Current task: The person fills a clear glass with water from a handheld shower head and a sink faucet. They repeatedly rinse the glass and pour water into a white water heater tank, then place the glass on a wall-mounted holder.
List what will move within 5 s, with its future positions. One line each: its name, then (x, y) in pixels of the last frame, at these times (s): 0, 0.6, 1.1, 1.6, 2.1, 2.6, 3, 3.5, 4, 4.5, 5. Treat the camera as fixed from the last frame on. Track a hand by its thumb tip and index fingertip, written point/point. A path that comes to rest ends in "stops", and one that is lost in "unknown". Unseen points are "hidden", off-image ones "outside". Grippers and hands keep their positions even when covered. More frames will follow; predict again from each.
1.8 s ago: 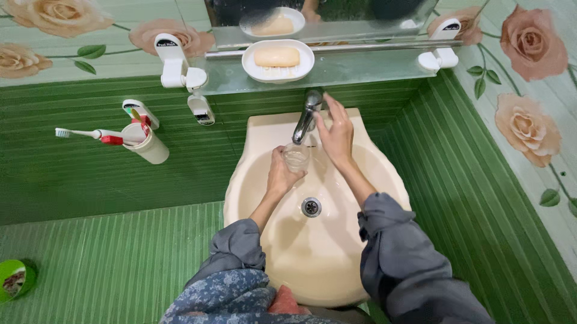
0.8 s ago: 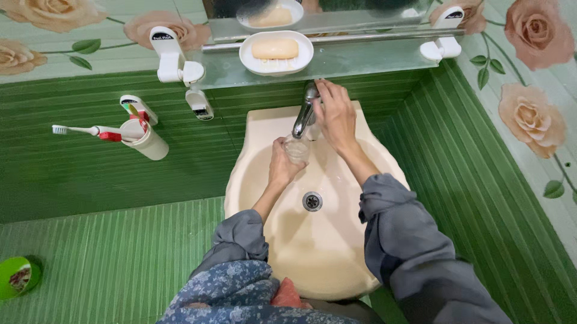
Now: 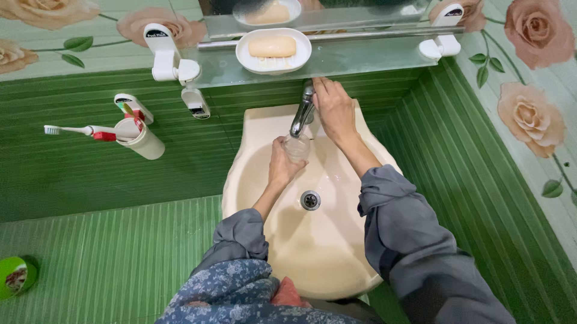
clear glass jar: (296, 149) (296, 149) (296, 149) (295, 151) (294, 151) (293, 151) (290, 150) (290, 154) (294, 166) (326, 169) (378, 199)
left hand: (307, 162)/(282, 138) (306, 162)/(282, 139) (307, 162)/(284, 134) (305, 167)/(282, 137) (305, 165)/(282, 140) (304, 165)/(279, 142) (302, 165)/(278, 141) (300, 170)/(275, 144) (301, 184)/(281, 150) (330, 193)/(318, 148) (370, 231)/(377, 165)
right hand: (314, 97)/(315, 75) (314, 134)/(316, 131) (308, 144)/(299, 141) (308, 144)/(298, 143) (309, 145)/(297, 146) (315, 132)/(327, 105) (312, 123)/(307, 87) (307, 133)/(307, 97) (314, 184)/(323, 150) (305, 192)/(351, 159) (338, 216)/(420, 207)

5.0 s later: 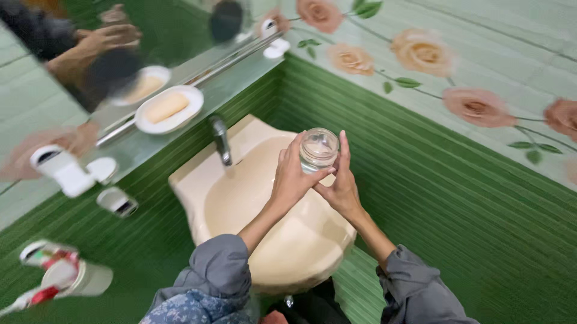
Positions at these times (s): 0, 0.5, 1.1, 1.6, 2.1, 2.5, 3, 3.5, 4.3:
clear glass jar: (319, 150) (437, 163) outside outside hidden hidden hidden hidden hidden
left hand: (330, 173)/(302, 133) (450, 188)/(425, 133) outside outside unknown
right hand: (306, 182)/(344, 133) (415, 200)/(482, 156) outside unknown

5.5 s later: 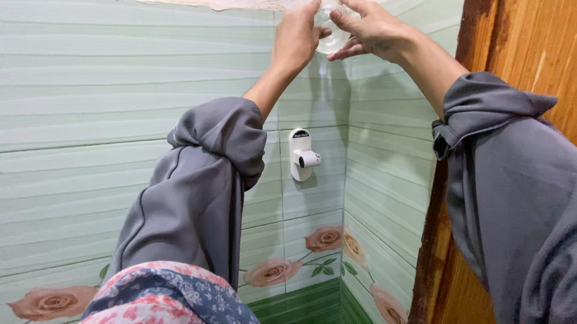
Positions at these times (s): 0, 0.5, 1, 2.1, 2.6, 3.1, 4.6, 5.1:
clear glass jar: (331, 27) (291, 23) (259, 23) (182, 27) (154, 34) (162, 43) (114, 35) (100, 29)
left hand: (322, 25)/(320, 2) (283, 18)/outside (253, 16)/outside (178, 19)/outside (145, 26)/outside (151, 35)/(138, 14) (93, 16)/(94, 19) (81, 18)/outside
right hand: (333, 12)/outside (291, 2)/outside outside outside/(181, 2) (139, 8)/outside (154, 22)/(171, 14) (94, 3)/(127, 25) outside/(111, 7)

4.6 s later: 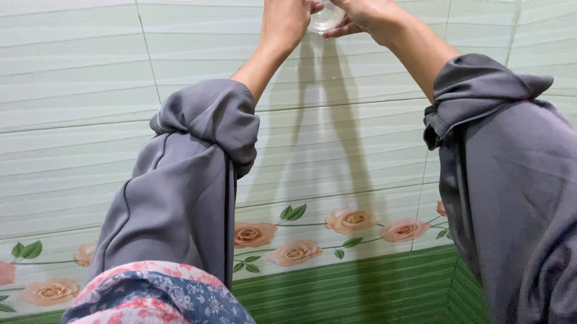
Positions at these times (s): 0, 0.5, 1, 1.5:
clear glass jar: (325, 15) (321, 11) (305, 5) outside
left hand: outside/(313, 3) (312, 2)/outside outside outside
right hand: outside/(330, 6) outside outside outside

